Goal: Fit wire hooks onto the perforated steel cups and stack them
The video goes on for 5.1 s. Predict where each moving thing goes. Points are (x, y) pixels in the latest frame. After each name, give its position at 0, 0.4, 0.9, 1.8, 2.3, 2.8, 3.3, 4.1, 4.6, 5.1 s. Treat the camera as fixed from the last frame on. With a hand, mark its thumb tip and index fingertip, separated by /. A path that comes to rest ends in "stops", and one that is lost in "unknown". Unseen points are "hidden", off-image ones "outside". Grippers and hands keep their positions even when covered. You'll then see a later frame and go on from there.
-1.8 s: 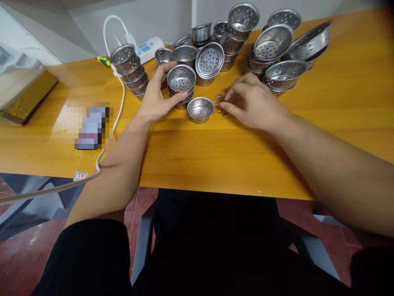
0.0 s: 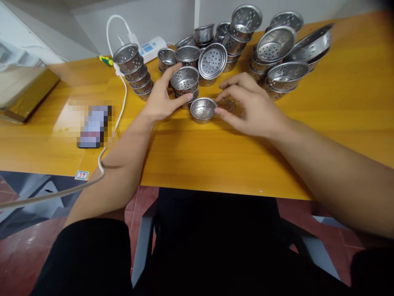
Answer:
perforated steel cup: (203, 109) (205, 108) (213, 86) (212, 89) (207, 84) (174, 59) (184, 74) (184, 74) (177, 75) (166, 66)
thin curved wire hook: hidden hidden hidden hidden hidden (214, 122) (183, 148) (183, 148) (183, 148) (192, 128)
left hand: (190, 99)/(185, 65) (188, 91)/(179, 50) (211, 120)/(218, 67) (206, 108)/(217, 71) (204, 102)/(212, 65) (174, 77)/(159, 43) (183, 89)/(165, 47) (195, 105)/(185, 58) (184, 90)/(174, 65) (167, 69)/(181, 58)
right hand: (215, 112)/(208, 103) (211, 120)/(206, 120) (218, 118)/(207, 100) (216, 110)/(218, 102) (229, 91)/(235, 96) (217, 110)/(217, 102) (207, 135)/(198, 129) (204, 135)/(198, 134) (199, 146)/(191, 144) (201, 139)/(199, 139)

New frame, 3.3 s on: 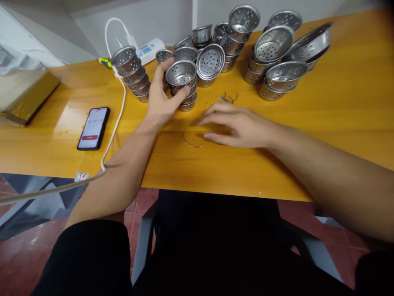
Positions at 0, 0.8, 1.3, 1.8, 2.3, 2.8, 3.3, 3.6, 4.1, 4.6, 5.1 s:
perforated steel cup: (182, 76) (182, 76) (175, 77) (164, 67) (174, 76) (177, 75) (187, 82) (189, 85) hidden hidden hidden
perforated steel cup: (211, 62) (211, 62) (211, 62) (211, 62) (211, 62) (211, 62) (211, 62) (211, 61) (193, 60) (190, 67) (186, 67)
stack of perforated steel cups: (187, 99) (187, 99) (183, 101) (182, 100) (182, 100) (182, 100) (186, 104) (188, 109) stops
thin curved wire hook: (192, 144) (192, 144) (192, 144) (190, 129) hidden hidden hidden hidden hidden hidden hidden
left hand: (182, 90)/(162, 49) (194, 106)/(183, 59) (182, 91)/(172, 66) (165, 71)/(179, 59) (176, 87)/(166, 53) (177, 87)/(172, 53) (167, 84)/(180, 64) (162, 72)/(183, 68) (194, 97)/(176, 36) (195, 95)/(195, 36) (191, 92)/(202, 38)
right hand: (205, 137)/(196, 130) (202, 136)/(197, 135) (198, 148)/(190, 145) (200, 140)/(198, 141) (210, 124)/(209, 126) (210, 122)/(207, 123) (212, 90)/(211, 74) (211, 76)/(212, 75) (205, 80)/(195, 81) (193, 91)/(191, 87) (194, 68)/(210, 85)

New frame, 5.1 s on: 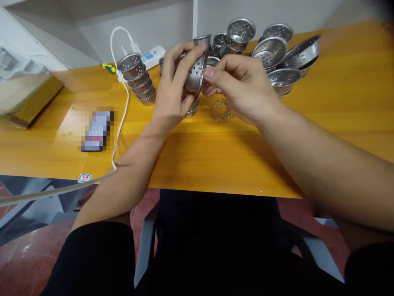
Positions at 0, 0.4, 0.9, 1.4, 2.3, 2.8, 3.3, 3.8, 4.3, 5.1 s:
perforated steel cup: (195, 72) (203, 68) (175, 61) (182, 72) (187, 72) (169, 69) (150, 65) (144, 65) stops
stack of perforated steel cups: (191, 109) (191, 109) (191, 109) (191, 109) (191, 103) (174, 98) (158, 95) (154, 94) stops
tall stack of perforated steel cups: (138, 79) (138, 79) (138, 79) (138, 79) (138, 79) (138, 79) (131, 84) (126, 84) stops
small perforated steel cup: hidden hidden hidden hidden hidden (187, 64) (187, 64) (186, 67) (198, 68) (233, 68)
small perforated steel cup: hidden hidden (210, 70) (210, 70) (210, 70) (210, 70) (210, 70) (210, 70) (219, 65) (219, 82)
small perforated steel cup: hidden hidden hidden hidden hidden hidden (206, 87) hidden hidden (217, 93)
left hand: (194, 95)/(206, 47) (190, 95)/(211, 45) (191, 97)/(193, 44) (188, 86)/(171, 45) (185, 88)/(172, 52) (126, 79)/(92, 39) (128, 78)/(121, 67) (138, 82)/(125, 44) (210, 100)/(204, 47) (212, 123)/(213, 102)
right hand: (200, 74)/(213, 89) (203, 82)/(219, 82) (214, 96)/(225, 92) (205, 106)/(202, 66) (191, 117)/(194, 68) (176, 109)/(176, 57) (162, 110)/(154, 54) (178, 89)/(180, 73) (194, 88)/(198, 90) (228, 89)/(228, 92)

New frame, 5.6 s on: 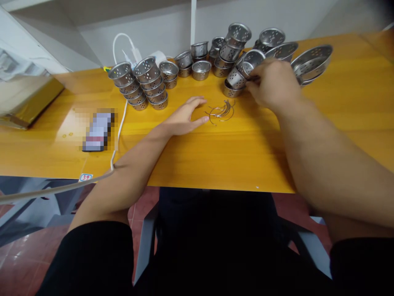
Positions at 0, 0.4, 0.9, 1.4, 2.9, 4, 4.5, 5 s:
small perforated steel cup: (251, 63) (257, 58) (269, 37) (200, 93) (201, 104) (193, 98) (191, 101) (191, 101)
small perforated steel cup: (237, 78) (239, 78) (239, 78) (239, 78) (239, 78) (239, 78) (211, 76) (201, 93)
left hand: (208, 120)/(207, 103) (205, 115)/(202, 95) (205, 112)/(201, 89) (206, 112)/(203, 78) (202, 125)/(203, 95) (198, 109)/(187, 83) (207, 112)/(199, 69) (209, 114)/(202, 80)
right hand: (248, 84)/(243, 83) (250, 81)/(244, 76) (243, 70)/(236, 70) (193, 116)/(195, 114) (205, 115)/(208, 116) (238, 88)/(237, 75) (208, 95)/(204, 96) (206, 113)/(206, 113)

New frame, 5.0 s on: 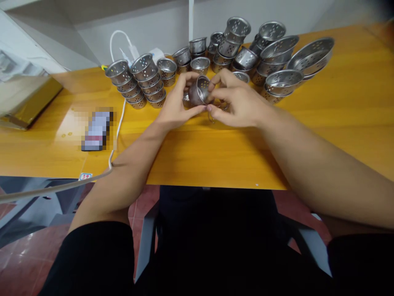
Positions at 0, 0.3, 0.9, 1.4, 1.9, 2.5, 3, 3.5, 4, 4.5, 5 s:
small perforated steel cup: (199, 90) (199, 91) (199, 93) (198, 96) (197, 94) (187, 84) (191, 85) (191, 88) (192, 89) (193, 88) hidden
small perforated steel cup: (241, 77) (241, 77) (241, 77) (241, 77) (241, 77) (241, 77) (235, 83) (233, 84) (233, 85) (233, 81) (200, 88)
left hand: (207, 111)/(200, 77) (206, 110)/(202, 75) (204, 113)/(202, 82) (204, 115)/(201, 88) (200, 114)/(200, 82) (192, 99)/(183, 66) (195, 97)/(186, 70) (198, 100)/(187, 76) (197, 101)/(187, 76) (200, 106)/(185, 67) (208, 107)/(205, 68)
right hand: (204, 110)/(205, 111) (210, 106)/(209, 106) (209, 105)/(205, 109) (208, 107)/(202, 110) (206, 104)/(197, 104) (221, 113)/(222, 113) (235, 88)/(235, 81) (231, 92)/(230, 94) (231, 92)/(229, 93) (232, 84)/(229, 85) (201, 99)/(195, 99)

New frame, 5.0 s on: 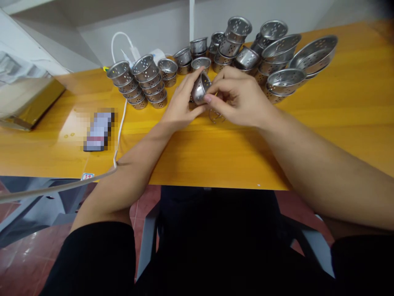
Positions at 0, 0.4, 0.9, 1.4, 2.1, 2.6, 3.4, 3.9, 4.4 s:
small perforated steel cup: (201, 88) (202, 87) (201, 84) (194, 77) (194, 82) (195, 86) (200, 99) (200, 97) (193, 81)
short stack of small steel cups: (168, 72) (168, 72) (168, 72) (168, 72) (168, 72) (168, 72) (167, 73) (199, 78) (235, 94)
left hand: (209, 107)/(206, 68) (208, 106)/(208, 69) (204, 103)/(205, 68) (202, 93)/(188, 57) (198, 93)/(189, 61) (203, 100)/(190, 67) (203, 124)/(202, 93) (200, 122)/(201, 91) (193, 102)/(185, 79)
right hand: (202, 99)/(196, 100) (205, 96)/(204, 96) (203, 98)/(204, 95) (216, 77)/(213, 79) (203, 102)/(196, 79) (202, 102)/(196, 81) (178, 87)/(169, 74) (211, 91)/(205, 90) (244, 103)/(242, 101)

